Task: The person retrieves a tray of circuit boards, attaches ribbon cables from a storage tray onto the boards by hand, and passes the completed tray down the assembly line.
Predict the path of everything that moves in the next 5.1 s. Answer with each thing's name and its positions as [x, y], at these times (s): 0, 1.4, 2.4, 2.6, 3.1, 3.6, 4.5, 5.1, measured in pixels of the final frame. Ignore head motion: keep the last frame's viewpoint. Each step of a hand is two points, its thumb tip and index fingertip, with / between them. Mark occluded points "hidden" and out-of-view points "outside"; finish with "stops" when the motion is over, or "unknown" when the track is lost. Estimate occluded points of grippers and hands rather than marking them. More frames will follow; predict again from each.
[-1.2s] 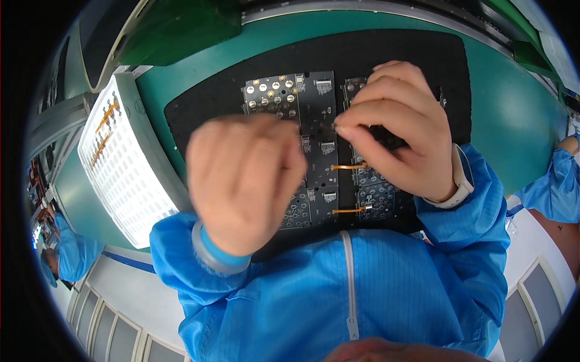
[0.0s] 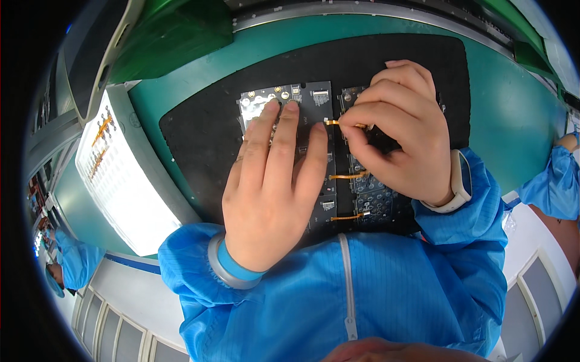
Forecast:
black tray of circuit boards: [319, 140] [319, 140] [451, 116] [482, 123] [503, 136] [523, 130] stops
orange ribbon cable: [344, 123] [357, 122] [480, 103] [504, 120] hidden hidden hidden hidden
left hand: [299, 162]/[310, 124] [306, 159]/[322, 116] [256, 195]/[249, 207] [289, 188]/[276, 200] [360, 203]/[360, 199] [371, 210]/[386, 206] [93, 195]/[90, 203] [84, 199]/[79, 212]
right hand: [355, 128]/[355, 122] [356, 130]/[353, 117] [509, 170]/[502, 167] [509, 181]/[504, 173] [505, 194]/[500, 184] [482, 123]/[501, 115] [246, 190]/[239, 179] [273, 159]/[225, 150]

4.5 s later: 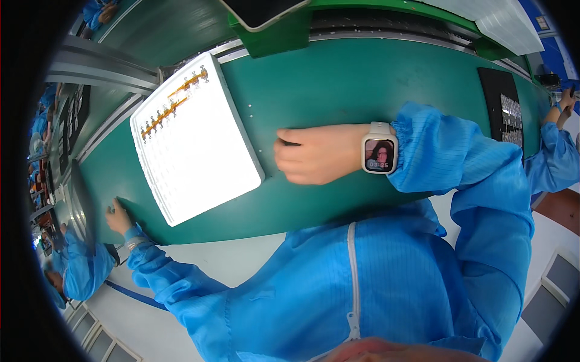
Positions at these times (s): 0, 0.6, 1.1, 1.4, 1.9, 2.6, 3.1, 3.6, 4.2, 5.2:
black tray of circuit boards: [77, 218] [77, 218] [78, 215] [79, 212] [83, 216] [120, 237] [125, 245] [156, 250] [374, 150] [369, 124]
left hand: [112, 201]/[106, 211] [101, 203]/[92, 215] [95, 212]/[91, 222] [93, 217]/[93, 219] [101, 224]/[100, 224] [151, 273]/[154, 259] [144, 276]/[137, 267] [177, 317]/[168, 296] [240, 180]/[259, 147] [178, 123]/[171, 118]
right hand: [300, 170]/[294, 159] [324, 142]/[287, 132] [331, 139]/[297, 131] [333, 142]/[299, 132] [323, 138]/[290, 129] [306, 137]/[281, 126] [323, 155]/[308, 141] [324, 156]/[306, 141] [477, 136]/[459, 114] [475, 117]/[475, 102]

